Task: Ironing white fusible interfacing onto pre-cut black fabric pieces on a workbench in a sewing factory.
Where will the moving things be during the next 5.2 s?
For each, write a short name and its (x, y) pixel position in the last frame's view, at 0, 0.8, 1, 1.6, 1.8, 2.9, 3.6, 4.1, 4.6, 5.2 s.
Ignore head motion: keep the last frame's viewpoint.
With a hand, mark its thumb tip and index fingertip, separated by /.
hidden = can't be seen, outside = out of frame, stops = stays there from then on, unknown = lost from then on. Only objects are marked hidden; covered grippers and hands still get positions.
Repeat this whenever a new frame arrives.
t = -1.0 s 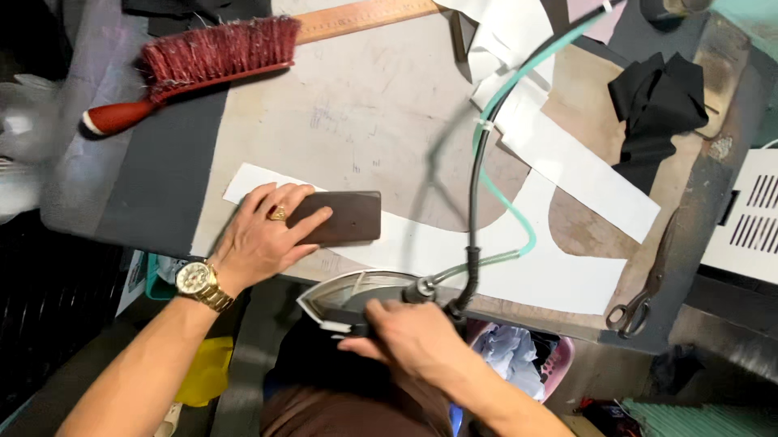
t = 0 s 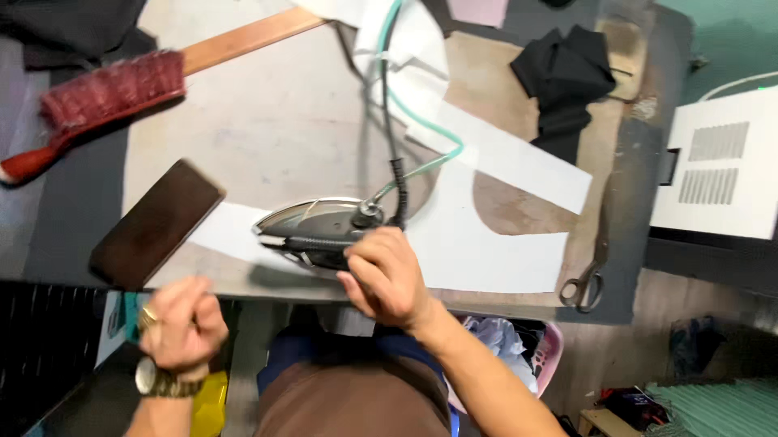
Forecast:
white interfacing strip: (511, 159) (462, 157) (455, 161) (432, 158) stops
black fabric piece: (564, 80) (564, 80) (564, 80) (586, 74) (587, 87) (564, 121) (577, 117) (578, 113) (578, 120) (573, 125)
large tailor's scissors: (596, 261) (596, 261) (596, 261) (596, 261) (596, 261) (596, 261) (596, 261) (596, 260) (591, 296) (577, 273)
left hand: (221, 296)/(216, 282) (552, 137)/(542, 122) (537, 170)/(543, 169) (621, 88)/(621, 90) (614, 106)/(599, 88) (554, 173)/(535, 173) (580, 146)/(580, 139) (580, 144)/(579, 144) (561, 143)/(573, 139) (557, 170)/(567, 160)
right hand: (345, 273)/(350, 257) (618, 188)/(615, 181) (585, 206)/(582, 196) (644, 102)/(601, 109) (622, 119)/(613, 123) (576, 193)/(581, 180) (600, 266)/(604, 260) (585, 294)/(590, 283) (603, 325)/(575, 328) (577, 297)/(560, 305)

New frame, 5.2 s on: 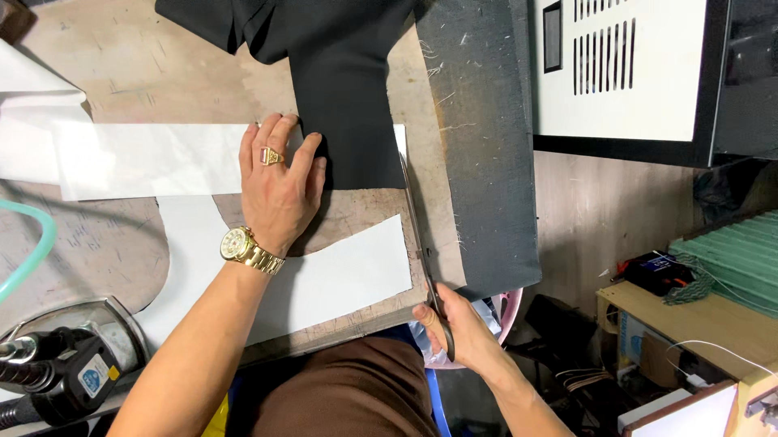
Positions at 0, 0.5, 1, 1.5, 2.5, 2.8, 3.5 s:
large tailor's scissors: (425, 261) (408, 251) (401, 243) (383, 244) (99, 315) (110, 291) (50, 278)
left hand: (315, 154)/(316, 137) (314, 153)/(316, 137) (313, 152)/(316, 136) (317, 153)/(316, 132) (254, 178)/(243, 146) stops
right hand: (413, 307)/(415, 306) (414, 305)/(414, 296) (409, 301)/(416, 304) (404, 278)/(401, 277) (316, 318)/(319, 307) (314, 310)/(319, 296) (314, 301)/(317, 284)

